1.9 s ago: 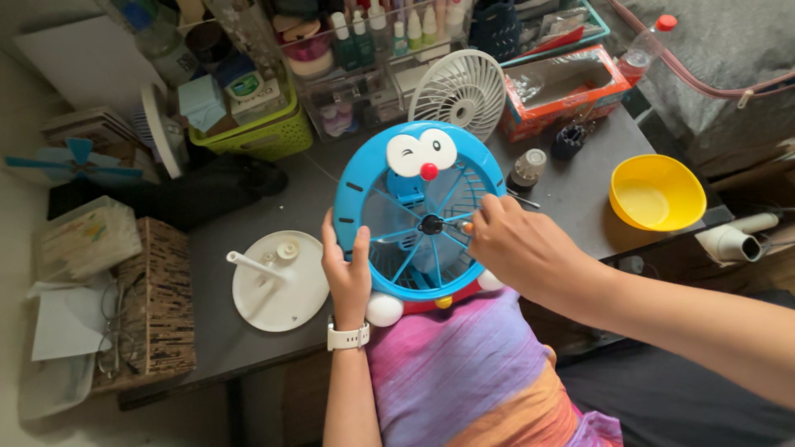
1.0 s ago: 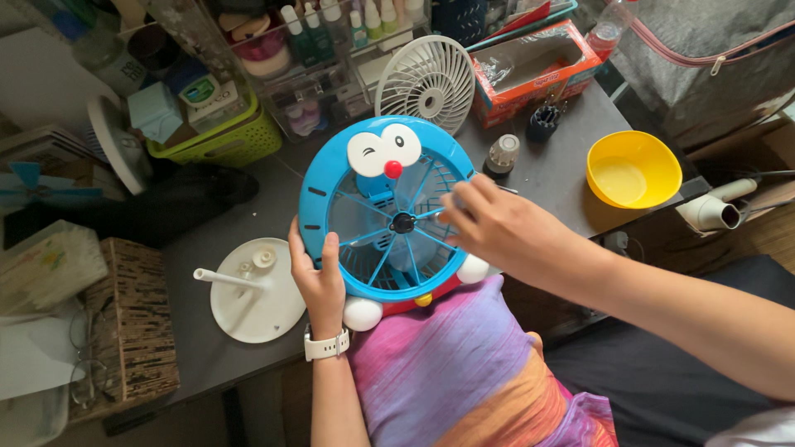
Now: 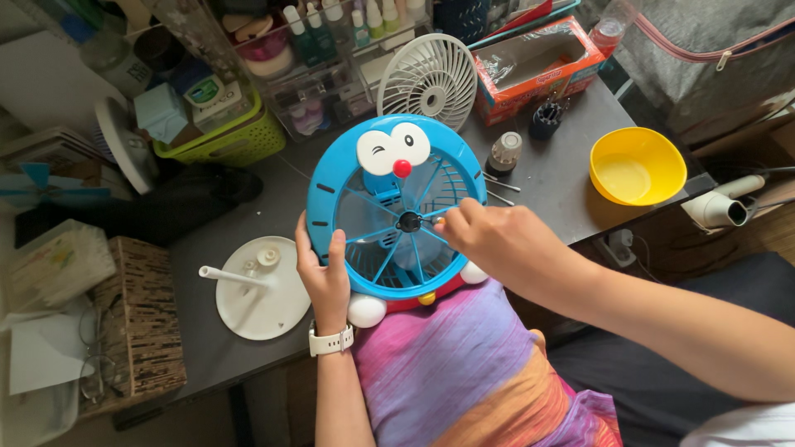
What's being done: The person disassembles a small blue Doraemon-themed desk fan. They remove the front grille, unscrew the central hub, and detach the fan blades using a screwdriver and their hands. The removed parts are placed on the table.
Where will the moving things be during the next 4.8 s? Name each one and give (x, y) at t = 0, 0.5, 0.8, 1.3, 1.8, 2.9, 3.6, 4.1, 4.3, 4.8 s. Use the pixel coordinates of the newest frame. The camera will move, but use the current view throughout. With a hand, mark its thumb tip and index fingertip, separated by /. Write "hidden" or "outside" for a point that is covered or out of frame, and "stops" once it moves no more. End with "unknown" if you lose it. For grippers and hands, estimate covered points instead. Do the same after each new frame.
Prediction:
blue Doraemon desk fan: (401, 216) (398, 214) (394, 212) (391, 214) (390, 216) (390, 218) (387, 217) stops
orange-handled screwdriver: (439, 221) (440, 217) (431, 212) (430, 210) (432, 212) (433, 212) (435, 202) (404, 204) (394, 209) (381, 220)
right hand: (449, 237)/(464, 229) (462, 235)/(444, 221) (457, 229)/(453, 220) (461, 219)/(456, 210) (453, 226)/(448, 212) (463, 228)/(442, 210) (458, 215)/(450, 202) (436, 210)/(409, 201) (421, 226)/(394, 213) (405, 240)/(393, 219)

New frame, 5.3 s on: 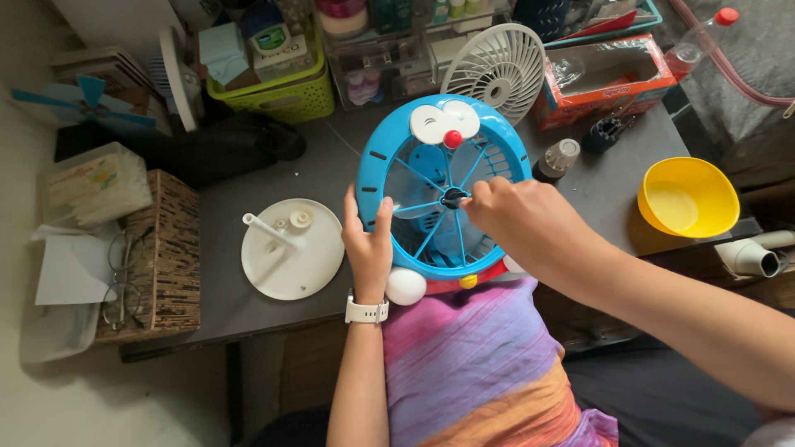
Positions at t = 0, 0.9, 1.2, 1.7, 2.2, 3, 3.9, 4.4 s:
right hand: (479, 217)/(486, 210) (470, 197)/(495, 192) (488, 207)/(467, 194) (504, 202)/(502, 194) (478, 212)/(496, 184) (506, 204)/(508, 194) (504, 210)/(496, 202) (491, 210)/(481, 200)

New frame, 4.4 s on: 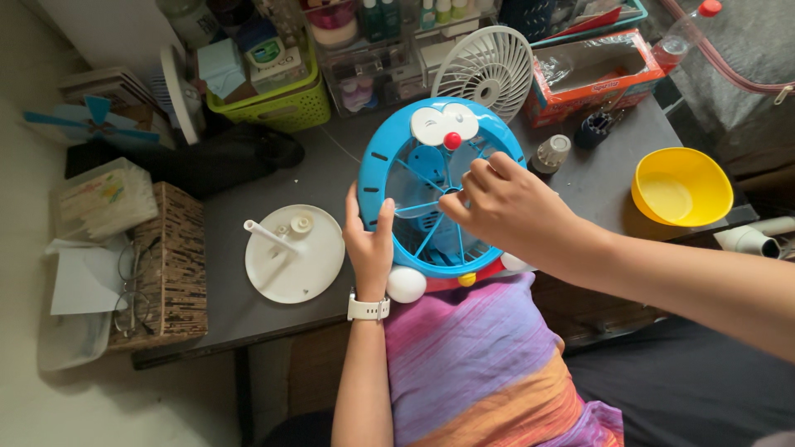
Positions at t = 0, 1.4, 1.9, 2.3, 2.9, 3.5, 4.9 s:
blue Doraemon desk fan: (443, 194) (436, 208) stops
orange-handled screwdriver: hidden (492, 178) (514, 172) (510, 172) (473, 184) (370, 221) (305, 248)
small black hub cap: (450, 192) (450, 192) (431, 188) (432, 180) (422, 198) (293, 286) (239, 309)
left hand: (389, 200)/(369, 177) (376, 197)/(355, 180) (437, 207)/(434, 189) (435, 199)/(434, 182) (431, 212)/(427, 188) (322, 274)/(319, 261) (284, 302)/(278, 296)
right hand: (478, 206)/(468, 197) (478, 189)/(492, 196) (492, 187)/(489, 179) (491, 187)/(490, 178) (447, 196)/(441, 198) (349, 251)/(352, 258) (285, 273)/(289, 271)

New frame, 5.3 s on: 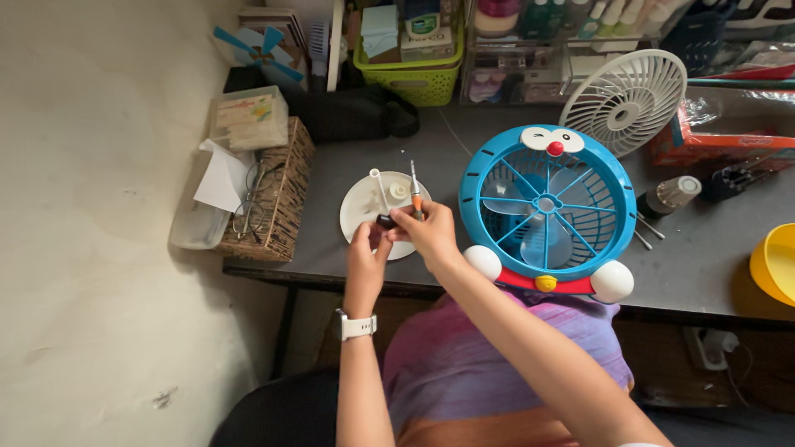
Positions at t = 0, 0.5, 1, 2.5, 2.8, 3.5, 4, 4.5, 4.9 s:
orange-handled screwdriver: (416, 200) (440, 184) (447, 181) (446, 184) (446, 185) (422, 189) (421, 188) (441, 183) (430, 189)
small black hub cap: (386, 221) (401, 196) (407, 194) (409, 199) (407, 200) (393, 198) (393, 202) (410, 188) (398, 205)
left hand: (391, 232)/(385, 233) (360, 236)/(356, 233) (372, 246)/(371, 245) (365, 218)/(365, 212) (360, 223)/(359, 223) (392, 202)/(388, 191) (381, 212)/(374, 207) (358, 242)/(355, 239) (405, 226)/(392, 199)
right hand: (394, 210)/(397, 214) (414, 190)/(416, 192) (422, 187)/(421, 188) (422, 190)/(420, 191) (421, 191)/(419, 192) (402, 205)/(400, 193) (403, 201)/(401, 192) (420, 191)/(420, 183) (405, 205)/(403, 197)

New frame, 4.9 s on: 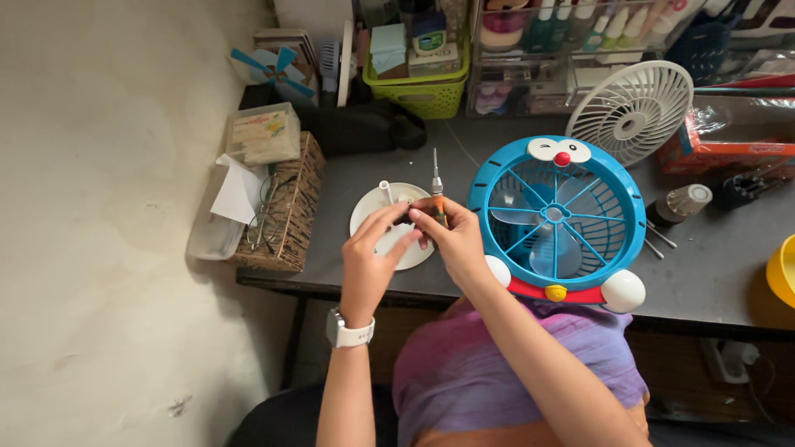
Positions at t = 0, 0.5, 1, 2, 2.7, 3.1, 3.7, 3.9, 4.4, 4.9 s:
blue Doraemon desk fan: (555, 219) (555, 219) (555, 219) (566, 221) (582, 211) (547, 249) (525, 296) (505, 261) (541, 201) (527, 211)
orange-handled screwdriver: (439, 199) (495, 200) (699, 313) (667, 235) (689, 238) (624, 200) (583, 226) (726, 288) (664, 266) (616, 275)
small black hub cap: (407, 215) (358, 206) (378, 202) stops
left hand: (414, 234)/(401, 209) (361, 209)/(360, 198) (352, 191)/(349, 184) (506, 211)/(517, 208) (465, 196)/(476, 182) (513, 193)/(533, 191) (510, 197)/(537, 189) (455, 198)/(477, 192) (462, 148)/(466, 147) (449, 162)/(454, 163)
right hand: (414, 214)/(412, 207) (472, 201)/(469, 195) (678, 306)/(678, 336) (626, 246)/(651, 246) (647, 239)/(667, 249) (607, 224)/(586, 208) (572, 233)/(559, 236) (740, 250)/(683, 256) (617, 270)/(633, 276) (582, 276)/(600, 285)

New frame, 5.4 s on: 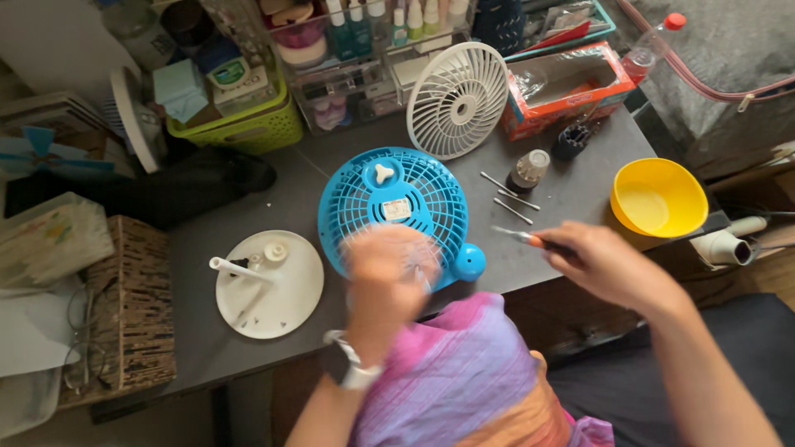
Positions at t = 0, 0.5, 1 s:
orange-handled screwdriver: (535, 241) (504, 255) hidden
left hand: (423, 263)/(417, 257) (467, 269)/(466, 270) (484, 266)/(476, 260)
right hand: (544, 255)/(535, 240) (501, 269)/(498, 254) (491, 265)/(479, 252)

